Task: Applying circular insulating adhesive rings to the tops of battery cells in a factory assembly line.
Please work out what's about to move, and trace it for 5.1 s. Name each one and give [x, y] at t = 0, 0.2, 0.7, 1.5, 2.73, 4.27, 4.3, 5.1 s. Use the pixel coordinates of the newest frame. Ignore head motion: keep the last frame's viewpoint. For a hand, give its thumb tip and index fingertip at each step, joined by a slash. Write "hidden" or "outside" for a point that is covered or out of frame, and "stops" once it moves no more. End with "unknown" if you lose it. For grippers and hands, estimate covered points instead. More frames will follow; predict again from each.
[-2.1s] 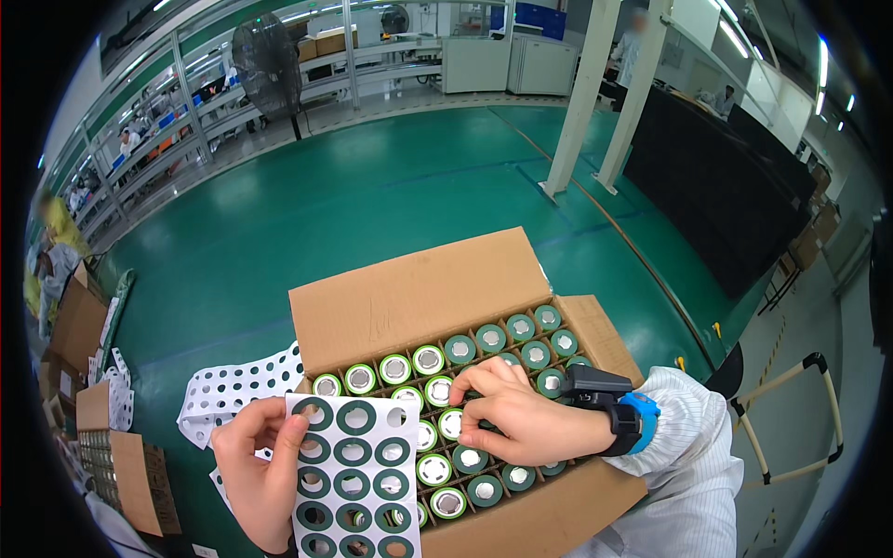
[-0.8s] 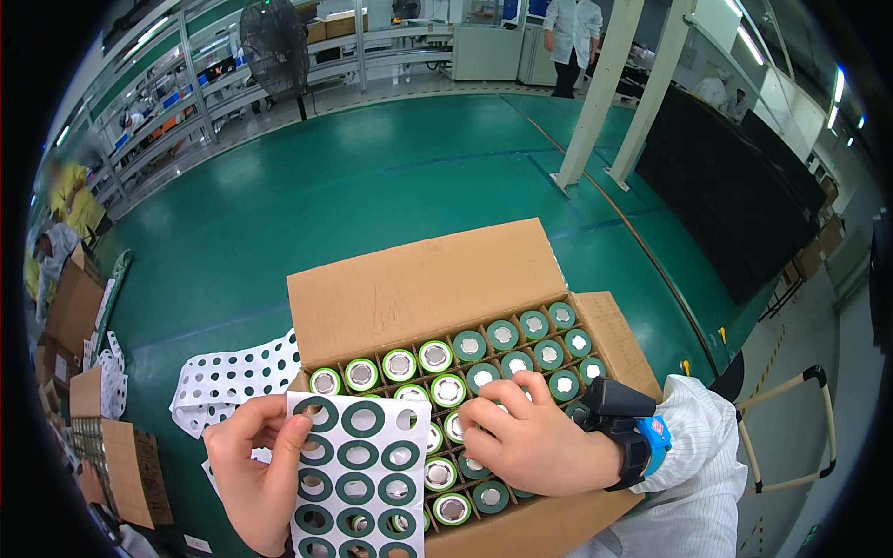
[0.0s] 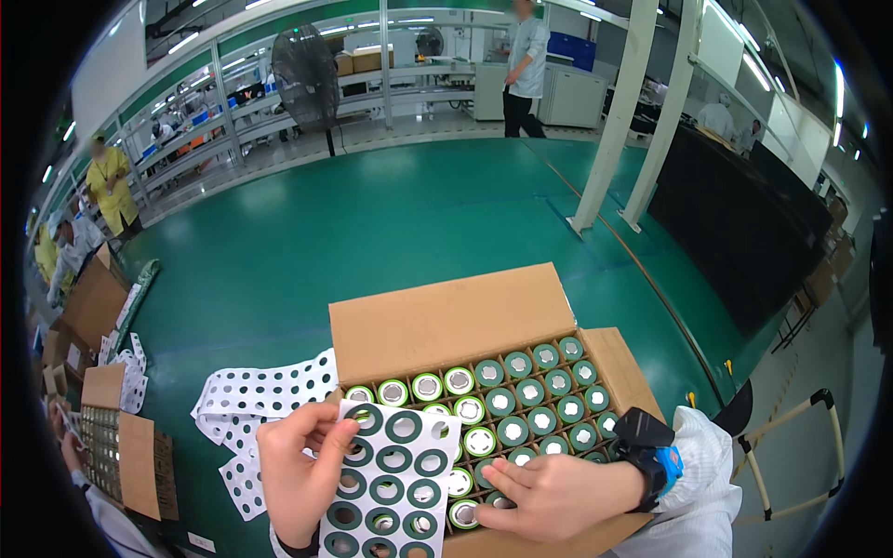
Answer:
white sheet of green ring stickers: [386, 488] [394, 495] [392, 500] [360, 484] stops
green insulating ring: [403, 427] [412, 432] [422, 447] [479, 443] stops
green insulating ring: [363, 420] [373, 425] [385, 434] [327, 418] stops
green insulating ring: [431, 463] [438, 469] [439, 482] [398, 459] stops
green insulating ring: [393, 459] [401, 464] [403, 473] [361, 457] stops
green insulating ring: [356, 452] [363, 456] [371, 463] [323, 451] stops
green insulating ring: [424, 494] [429, 499] [427, 510] [395, 490] stops
left hand: [349, 422]/[341, 422] [359, 425]/[350, 432] [364, 432]/[355, 441] [313, 421]/[296, 415] [315, 422]/[299, 420] stops
right hand: [510, 511]/[485, 502] [491, 477]/[485, 458] [431, 437]/[435, 428] [478, 425]/[487, 425] [482, 424]/[498, 428] [487, 424]/[495, 426] [487, 424]/[495, 426] [482, 435]/[492, 423]

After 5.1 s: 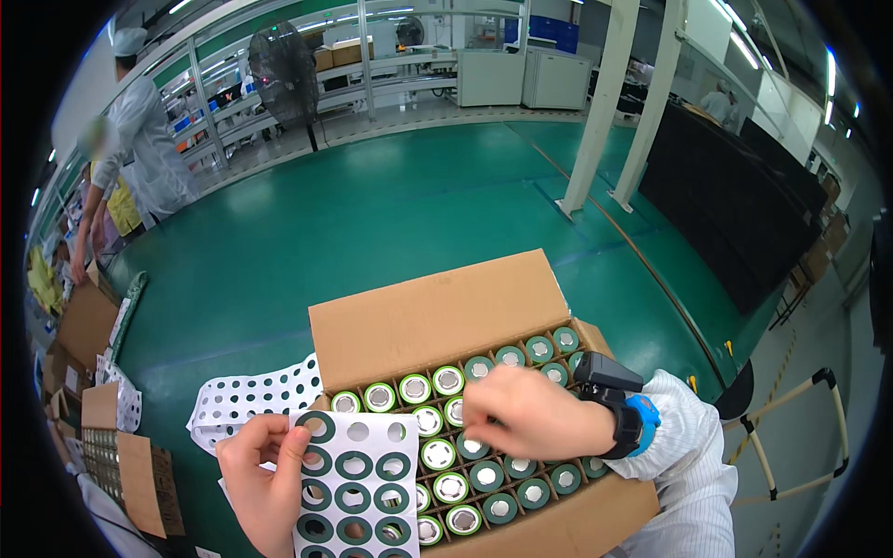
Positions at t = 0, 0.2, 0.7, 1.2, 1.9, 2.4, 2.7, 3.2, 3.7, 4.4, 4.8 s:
white sheet of green ring stickers: [354, 494] [353, 496] [373, 501] [395, 502] [343, 480] stops
green insulating ring: [315, 427] [314, 428] [336, 436] [376, 451] [460, 409] stops
green insulating ring: [393, 466] [391, 467] [419, 473] [447, 475] [374, 438] [378, 439] stops
green insulating ring: [354, 465] [352, 466] [376, 473] [412, 472] [332, 443] stops
green insulating ring: [315, 460] [314, 463] [333, 469] [373, 467] [291, 445] [294, 447] [294, 447] [295, 448] [295, 447] [301, 444] [293, 439]
green insulating ring: [392, 498] [390, 500] [414, 504] [438, 503] [381, 472] [383, 473] stops
left hand: [298, 428]/[286, 430] [301, 430]/[292, 436] [313, 438]/[306, 453] [357, 446]/[341, 462] [261, 415]/[260, 441] [267, 416]/[264, 444] [264, 417]/[263, 441] [267, 418]/[263, 436] [262, 417]/[262, 434] [272, 415]/[270, 442] [263, 405]/[268, 440]
right hand: [474, 435]/[484, 423] [491, 459]/[489, 451] [468, 465]/[464, 455] [417, 448]/[415, 443] [456, 393]/[471, 391] [459, 396]/[474, 393] [460, 397]/[475, 395] [463, 398]/[476, 395] [462, 400]/[478, 397] [459, 421]/[465, 411] [483, 441]/[481, 424]

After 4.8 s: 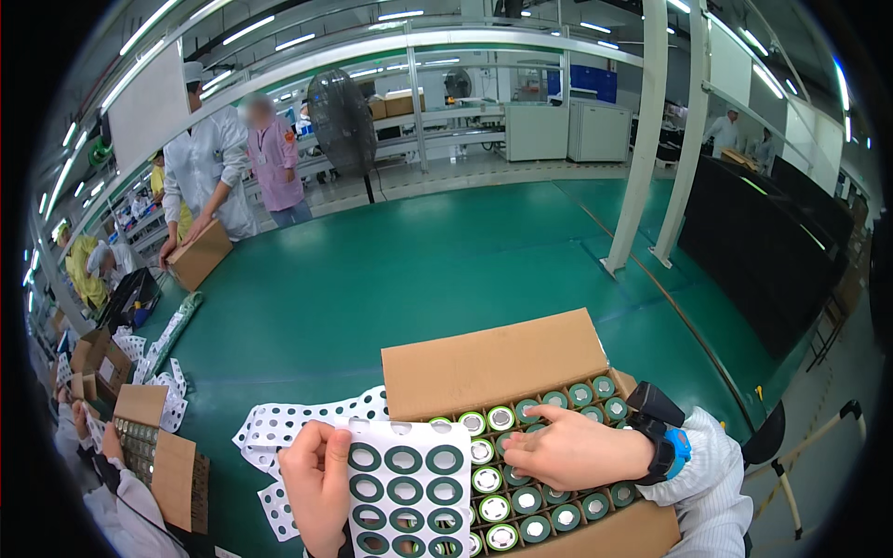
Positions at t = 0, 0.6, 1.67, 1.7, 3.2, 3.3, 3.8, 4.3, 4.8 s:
white sheet of green ring stickers: [406, 495] [439, 497] [397, 487] [397, 487] [391, 480] stops
green insulating ring: [444, 459] [482, 443] [497, 401] [497, 402] [500, 419] stops
green insulating ring: [403, 460] [445, 445] [396, 434] stops
green insulating ring: [363, 456] [407, 447] [360, 432] [360, 432] [353, 436] [354, 436] stops
green insulating ring: [444, 491] [477, 470] [432, 466] stops
left hand: [340, 425]/[338, 455] [398, 450]/[392, 455] [348, 437]/[344, 455] stops
right hand: [525, 471]/[525, 457] [477, 449]/[465, 423] [501, 388]/[507, 384] [500, 392]/[506, 388] [504, 403]/[516, 409] [504, 403]/[517, 409] [504, 405]/[514, 408] [504, 408]/[514, 406] [506, 420]/[505, 401]

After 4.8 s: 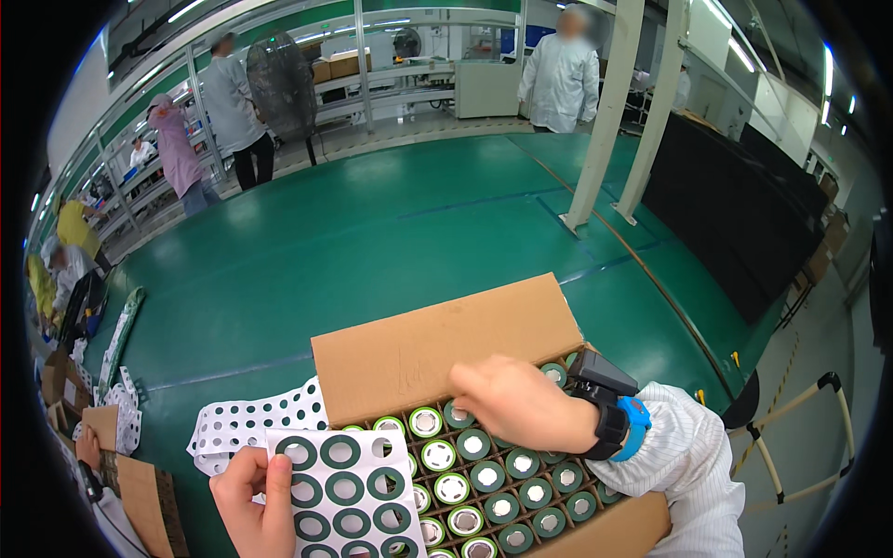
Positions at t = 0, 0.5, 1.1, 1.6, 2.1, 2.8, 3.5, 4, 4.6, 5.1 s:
white sheet of green ring stickers: [346, 498] [351, 516] [352, 523] [394, 556] [393, 552] [322, 535] stops
green insulating ring: [339, 451] [343, 452] [340, 449] [408, 501] [444, 527] [481, 550] stops
green insulating ring: [296, 452] [299, 452] [294, 451] [364, 486] [358, 466] [246, 455] [245, 463] [252, 460] stops
green insulating ring: [385, 484] [387, 487] [387, 485] [441, 531] [443, 518] [349, 489] [350, 498] stops
left hand: [278, 459]/[282, 475] [283, 460]/[277, 468] [272, 456]/[272, 476] [346, 491]/[327, 518] [340, 472]/[322, 504] [230, 461]/[241, 502] [229, 469]/[241, 508] [234, 467]/[245, 504] [236, 466]/[246, 505] unknown
right hand: [467, 411]/[464, 390] [524, 460]/[476, 448] [562, 492]/[532, 476] [424, 500]/[421, 475] [477, 494]/[474, 505] [491, 540]/[499, 534] stops

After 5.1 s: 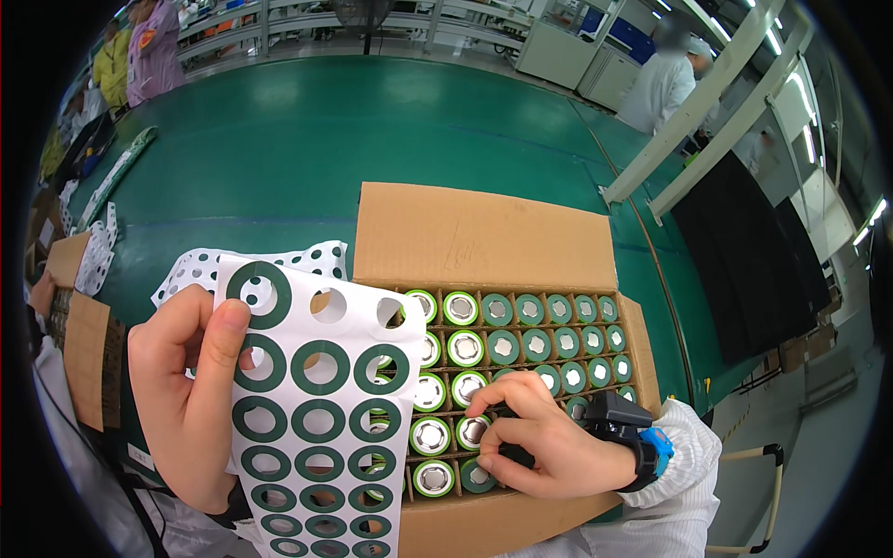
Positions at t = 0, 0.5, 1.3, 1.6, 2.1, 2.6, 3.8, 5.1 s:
white sheet of green ring stickers: [322, 423] [323, 423] [345, 439] [382, 456] [425, 464] [424, 465] [306, 418] [320, 422]
green insulating ring: [259, 296] [260, 296] [308, 314] [376, 349] [440, 386] [438, 391] [465, 432] [467, 433]
green insulating ring: [381, 370] [383, 371] [414, 393] [453, 432] [486, 457] [481, 459] [359, 376] [376, 384]
right hand: [489, 464]/[498, 459] [486, 467]/[496, 460] [498, 519]/[478, 498] [521, 508]/[515, 492] [465, 386]/[475, 369] [477, 402]/[483, 387] [474, 418]/[496, 421] [480, 416]/[491, 400]

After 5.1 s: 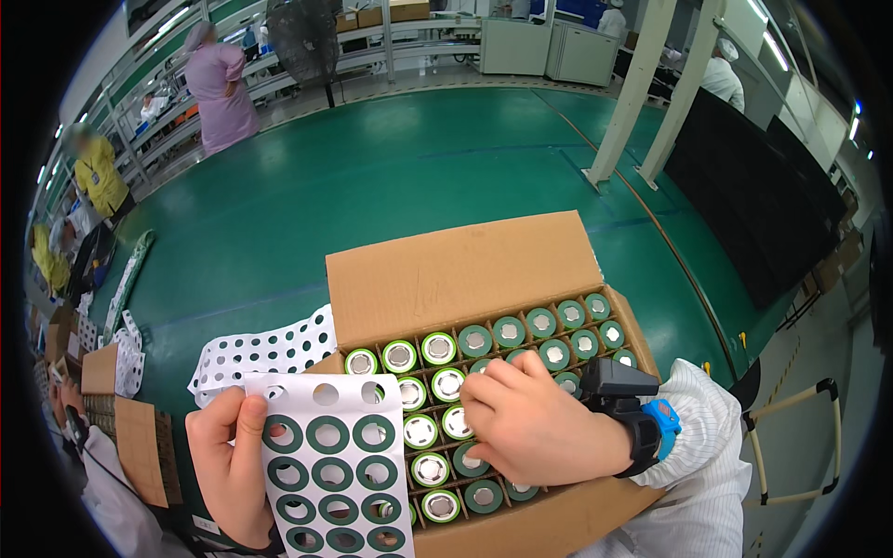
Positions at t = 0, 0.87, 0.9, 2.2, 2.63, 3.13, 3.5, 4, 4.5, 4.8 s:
white sheet of green ring stickers: [332, 472] [351, 473] [355, 473] [397, 490] [384, 485] [327, 470] [330, 471] [333, 471] stops
green insulating ring: [374, 432] [397, 430] [402, 432] [457, 432] [449, 441] [460, 420] stops
left hand: [252, 401]/[250, 408] [272, 391]/[277, 405] [274, 394]/[278, 410] [334, 425]/[322, 438] [326, 421]/[316, 445] [245, 401]/[232, 395] [250, 402]/[235, 395] unknown
right hand: [481, 443]/[486, 427] [505, 519]/[492, 493] [506, 520]/[495, 492] [454, 456]/[438, 408] [465, 425]/[472, 416] [459, 408]/[471, 406] [459, 408]/[471, 405] [462, 407]/[473, 406] [463, 406]/[476, 404] [476, 402]/[475, 387]

